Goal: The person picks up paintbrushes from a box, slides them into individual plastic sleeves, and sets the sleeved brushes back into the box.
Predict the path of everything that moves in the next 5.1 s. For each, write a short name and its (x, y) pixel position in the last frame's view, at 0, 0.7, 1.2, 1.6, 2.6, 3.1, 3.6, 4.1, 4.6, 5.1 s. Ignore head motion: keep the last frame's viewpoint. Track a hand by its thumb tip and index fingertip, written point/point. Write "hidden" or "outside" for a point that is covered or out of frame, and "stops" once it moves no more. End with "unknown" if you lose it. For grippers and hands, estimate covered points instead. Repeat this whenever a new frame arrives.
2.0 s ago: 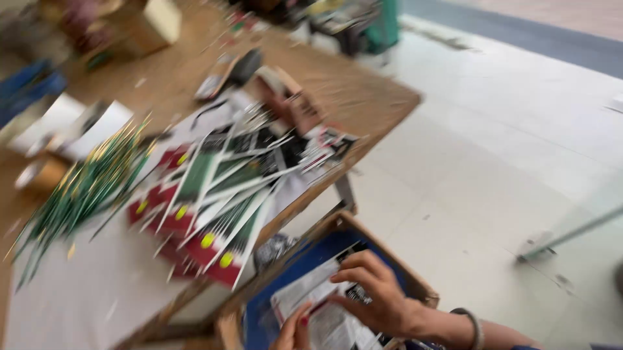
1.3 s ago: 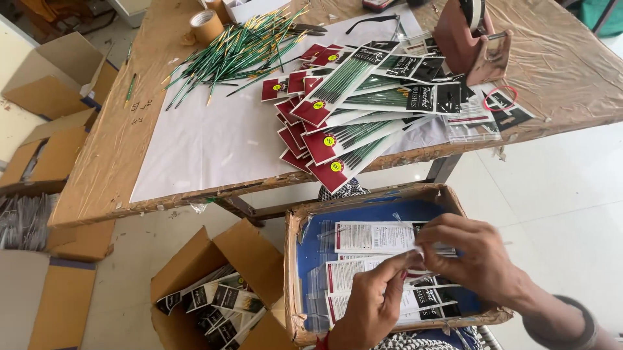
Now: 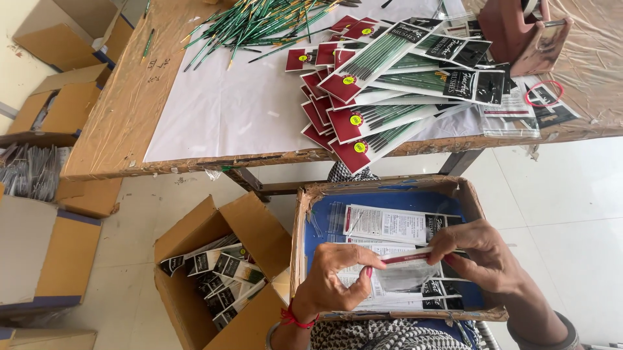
sleeved pack of green paintbrushes: (404, 270) (417, 241) (390, 69) stops
sleeved pack of green paintbrushes: (401, 227) (401, 227) (401, 227) (411, 230) (404, 251) (392, 264) (389, 259) (410, 251) (411, 266) (420, 287)
left hand: (370, 273)/(381, 269) (360, 254)/(366, 239) (323, 250)/(328, 240) (319, 242)/(326, 235) (385, 239)/(385, 239) (379, 240)/(388, 229) (386, 246)/(394, 232) (391, 260)/(400, 241) (391, 253)/(393, 250) (373, 277)/(386, 274)
right hand: (448, 266)/(436, 268) (424, 257)/(417, 242) (387, 194)/(385, 179) (399, 239)/(390, 209) (405, 264)/(400, 246) (397, 262)/(396, 252) (399, 251)/(388, 228) (557, 198)/(556, 194) (445, 251)/(452, 254) (462, 263)/(453, 272)

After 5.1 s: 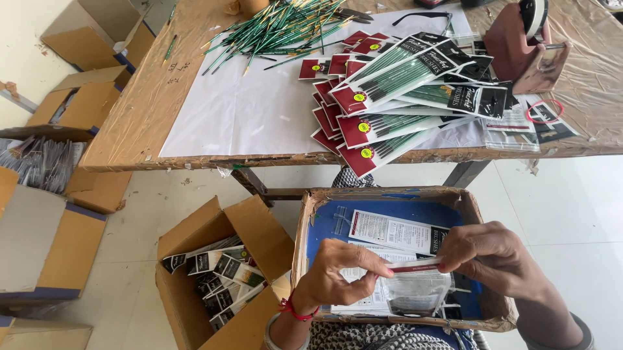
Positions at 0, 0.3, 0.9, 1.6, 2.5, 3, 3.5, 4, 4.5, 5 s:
sleeved pack of green paintbrushes: (417, 285) (400, 267) (412, 255) (409, 71) stops
sleeved pack of green paintbrushes: (407, 234) (407, 234) (407, 234) (411, 238) (393, 263) (394, 252) (412, 252) (405, 267) (419, 278) (405, 246)
left hand: (371, 276)/(384, 273) (385, 270)/(378, 256) (359, 257)/(363, 245) (316, 253)/(319, 247) (379, 242)/(381, 226) (384, 244)/(392, 236) (397, 266)/(407, 253) (383, 255)/(387, 249) (377, 277)/(387, 273) (380, 254)/(378, 242)
right hand: (458, 267)/(449, 275) (429, 271)/(435, 257) (412, 271)/(404, 248) (394, 247)/(395, 222) (389, 282)/(390, 262) (396, 249)/(384, 228) (501, 216)/(498, 209) (430, 258)/(429, 253) (460, 262)/(453, 270) (434, 249)/(438, 239)

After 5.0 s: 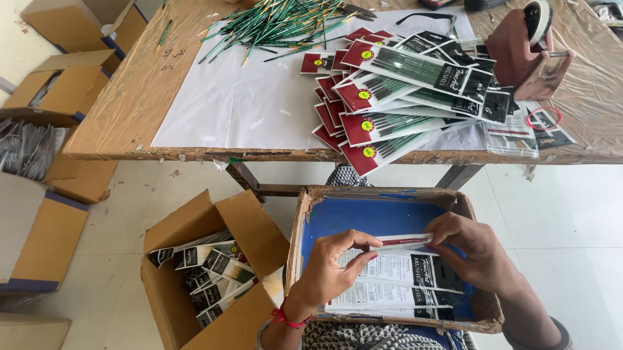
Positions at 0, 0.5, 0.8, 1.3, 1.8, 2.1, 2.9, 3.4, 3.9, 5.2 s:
sleeved pack of green paintbrushes: (401, 249) (494, 223) hidden hidden hidden hidden (421, 79) stops
sleeved pack of green paintbrushes: (397, 268) (397, 268) (397, 268) (397, 279) (396, 273) (390, 269) (391, 262) (385, 269) (373, 267) (408, 273)
left hand: (377, 257)/(376, 244) (337, 258)/(343, 246) (333, 311)/(323, 288) (319, 312)/(323, 318) (325, 279)/(322, 279) (337, 280)/(337, 279) (279, 201)/(267, 186) (327, 246)/(337, 234) (325, 258)/(322, 235) (401, 254)/(408, 243)
right hand: (430, 252)/(434, 242) (472, 252)/(439, 210) (400, 228)/(398, 200) (425, 319)/(433, 290) (413, 311)/(408, 302) (438, 286)/(435, 283) (527, 246)/(555, 230) (394, 267)/(391, 245) (392, 274)/(391, 260) (408, 251)/(405, 231)

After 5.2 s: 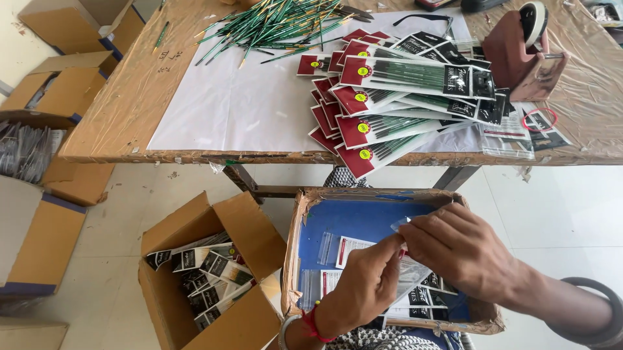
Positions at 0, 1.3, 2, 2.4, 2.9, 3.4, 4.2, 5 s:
sleeved pack of green paintbrushes: (409, 272) (384, 281) (383, 283) (380, 281) (377, 274) (520, 229) (404, 56) (404, 56)
left hand: (401, 254)/(409, 243) (375, 252)/(379, 245) (358, 262)/(371, 260) (366, 257)/(368, 254) (356, 254)/(362, 238) (315, 240)/(317, 201) (333, 281)/(331, 260) (379, 240)/(386, 238)
right hand: (409, 250)/(405, 230) (430, 247)/(432, 245) (428, 261)/(421, 264) (413, 262)/(413, 257) (431, 237)/(424, 219) (453, 211)/(446, 193) (391, 278)/(389, 243) (413, 255)/(422, 233)

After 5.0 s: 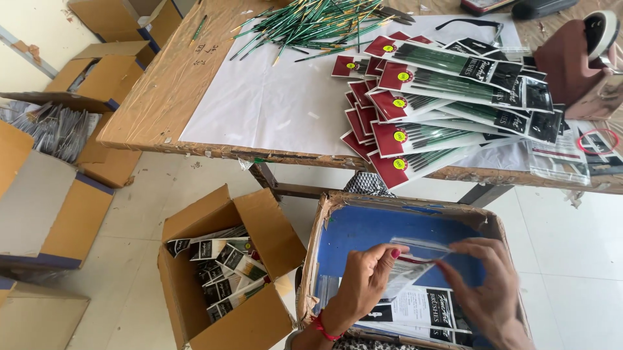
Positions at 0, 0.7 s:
sleeved pack of green paintbrushes: (407, 272) (435, 271)
left hand: (398, 252)/(405, 250) (422, 280)/(431, 264)
right hand: (433, 272)/(444, 249) (459, 264)/(457, 253)

